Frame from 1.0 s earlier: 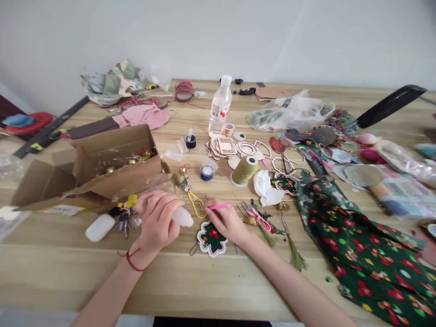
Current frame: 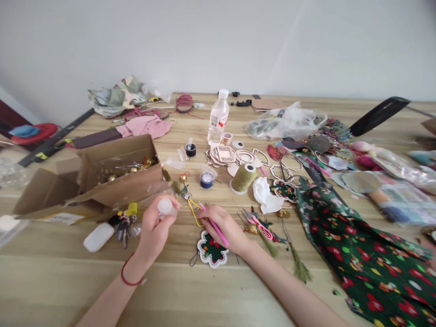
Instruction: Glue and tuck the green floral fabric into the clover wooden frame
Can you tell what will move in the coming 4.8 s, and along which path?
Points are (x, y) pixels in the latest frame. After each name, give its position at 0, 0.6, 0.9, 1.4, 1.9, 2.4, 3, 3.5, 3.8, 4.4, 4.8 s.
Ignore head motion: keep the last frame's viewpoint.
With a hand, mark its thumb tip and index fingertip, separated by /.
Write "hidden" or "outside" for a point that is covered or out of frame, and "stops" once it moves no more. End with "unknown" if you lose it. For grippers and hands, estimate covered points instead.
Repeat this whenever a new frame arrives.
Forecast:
translucent glue bottle: (166, 207) (172, 212) (173, 214) (180, 207) (182, 208) (182, 205) stops
pink pen-shaped craft tool: (215, 227) (217, 222) (217, 224) (217, 223) (221, 221) (228, 224) (233, 228) (225, 254) (208, 271) (204, 273) (204, 272)
left hand: (172, 214)/(177, 208) (173, 213)/(175, 198) (179, 214)/(181, 201) (185, 207)/(177, 191) (178, 200)/(170, 184) (186, 208)/(173, 188) (203, 233)/(211, 230) (193, 227)/(189, 229) (192, 239)/(191, 246) (196, 251)/(194, 258) (196, 257)/(199, 258)
right hand: (204, 220)/(198, 221) (206, 215)/(201, 215) (205, 215)/(200, 216) (204, 215)/(202, 217) (208, 213)/(206, 215) (211, 216)/(210, 214) (210, 234)/(213, 220) (205, 254)/(201, 247) (198, 276)/(191, 282) (197, 280)/(189, 284) (201, 278)/(189, 276)

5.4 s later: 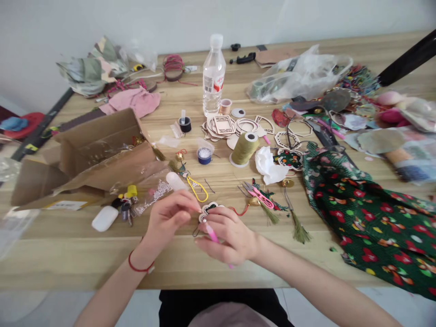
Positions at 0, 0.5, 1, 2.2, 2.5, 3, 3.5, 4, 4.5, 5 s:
translucent glue bottle: (176, 183) (175, 183) (144, 195) (142, 202) (144, 199) (146, 201) (148, 202) (150, 203) (153, 200) (154, 200)
pink pen-shaped craft tool: (215, 239) (229, 207) (221, 219) (208, 248) (206, 252) (206, 256) (206, 256) (204, 256) stops
left hand: (188, 214)/(197, 213) (186, 184)/(180, 174) (172, 195)/(176, 197) (167, 203)/(174, 209) (171, 202)/(174, 205) (172, 205)/(176, 205) (169, 203)/(175, 206) (169, 206)/(177, 209) (172, 203)/(179, 206) (172, 205)/(181, 205)
right hand: (203, 240)/(194, 242) (218, 200)/(211, 199) (212, 211)/(201, 214) (199, 245)/(194, 247) (196, 246)/(193, 248) (195, 250)/(194, 251) (196, 251)/(194, 251) (195, 252)/(192, 252) (193, 252)/(190, 251) (194, 249)/(190, 248)

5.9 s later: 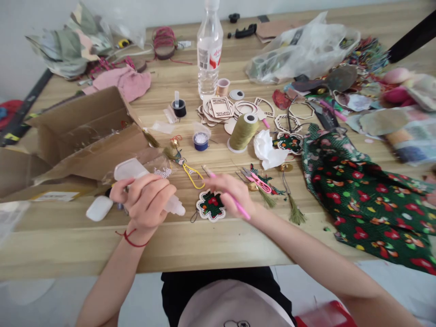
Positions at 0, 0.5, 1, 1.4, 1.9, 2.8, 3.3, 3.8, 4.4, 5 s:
translucent glue bottle: (146, 186) (149, 186) (149, 187) (149, 187) (155, 178) (165, 176) stops
pink pen-shaped craft tool: (230, 197) (235, 189) (229, 190) (230, 190) (222, 187) (213, 192) (217, 190) (222, 185) (221, 186) (220, 201)
left hand: (166, 189)/(176, 191) (166, 188)/(176, 190) (167, 187)/(177, 190) (167, 188)/(178, 191) (163, 182)/(169, 175) (171, 185)/(173, 173) (163, 187)/(165, 179) (192, 189)/(202, 184) (193, 186)/(198, 183) (198, 188)/(197, 188)
right hand: (219, 196)/(204, 187) (210, 181)/(218, 196) (207, 183)/(217, 197) (208, 182)/(214, 195) (205, 179)/(204, 181) (201, 184)/(194, 182) (207, 182)/(198, 182) (212, 177)/(204, 176) (212, 177)/(203, 177) (207, 193)/(197, 193)

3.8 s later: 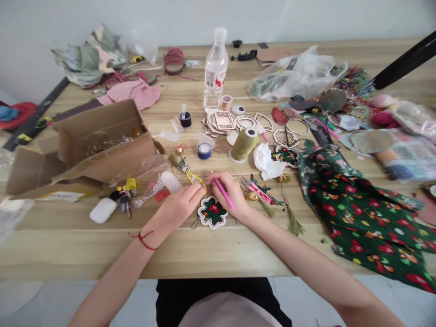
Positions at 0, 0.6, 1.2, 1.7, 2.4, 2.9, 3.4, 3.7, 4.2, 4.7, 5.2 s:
translucent glue bottle: (172, 183) (172, 183) (172, 183) (172, 183) (172, 183) (172, 183) (172, 180) (170, 193) (137, 205) (135, 203) (139, 204)
pink pen-shaped craft tool: (224, 193) (223, 193) (222, 208) (212, 235) (214, 237) (224, 215) (223, 216) (226, 216) (218, 230) (212, 238) (211, 239)
left hand: (195, 195)/(205, 191) (196, 192)/(200, 189) (202, 194)/(200, 194) (200, 215)/(204, 218) (206, 224)/(210, 219) (147, 176)/(190, 201) (179, 173)/(194, 186) (173, 183)/(174, 204) (153, 208)/(163, 220) (138, 206)/(158, 214) (143, 202)/(162, 213)
right hand: (215, 184)/(207, 183) (215, 184)/(206, 183) (210, 200)/(200, 200) (206, 235)/(200, 240) (204, 236)/(196, 237) (213, 206)/(207, 211) (213, 206)/(205, 210) (215, 204)/(208, 210) (205, 223)/(197, 227) (200, 235)/(195, 238) (199, 238)/(196, 240)

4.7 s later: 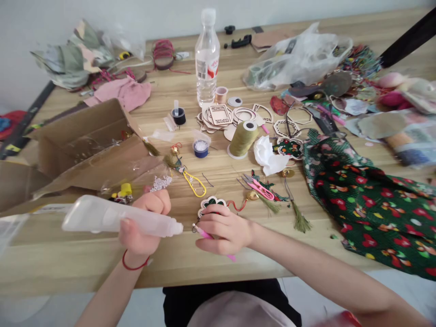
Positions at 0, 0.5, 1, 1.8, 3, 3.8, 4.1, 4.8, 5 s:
translucent glue bottle: (121, 218) (125, 219) (127, 219) (128, 219) (163, 188) (157, 188) stops
pink pen-shaped craft tool: (214, 243) (212, 245) (212, 246) (212, 246) (223, 215) (248, 208) (242, 208) stops
left hand: (122, 223)/(152, 224) (127, 219)/(155, 224) (127, 220)/(157, 225) (128, 223)/(157, 225) (173, 175)/(167, 202) (132, 186)/(164, 225) (127, 186)/(159, 223) (130, 183)/(159, 221) (134, 180)/(159, 220)
right hand: (200, 241)/(196, 244) (200, 244)/(196, 247) (199, 244)/(196, 247) (197, 244)/(195, 247) (212, 205)/(203, 209) (219, 197)/(228, 206) (214, 200)/(226, 210) stops

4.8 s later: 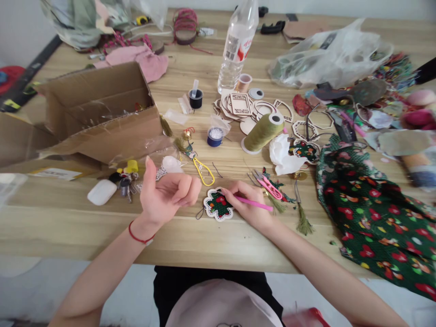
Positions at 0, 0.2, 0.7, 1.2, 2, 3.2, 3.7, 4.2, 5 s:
translucent glue bottle: (172, 166) (172, 166) (171, 164) (175, 166) (178, 172) hidden hidden (135, 191) (141, 192)
pink pen-shaped craft tool: (248, 202) (248, 202) (252, 198) (232, 167) (228, 167) (222, 226) (216, 233) stops
left hand: (148, 155)/(170, 201) (151, 153)/(170, 200) (163, 153)/(174, 192) (176, 159)/(179, 182) (181, 152)/(183, 186) unknown
right hand: (222, 190)/(230, 201) (223, 189)/(231, 200) (228, 187)/(230, 186) (219, 173)/(216, 177) (216, 175)/(214, 178) (211, 221)/(201, 223) (205, 230)/(200, 232) (201, 233)/(199, 235) (205, 231)/(200, 233)

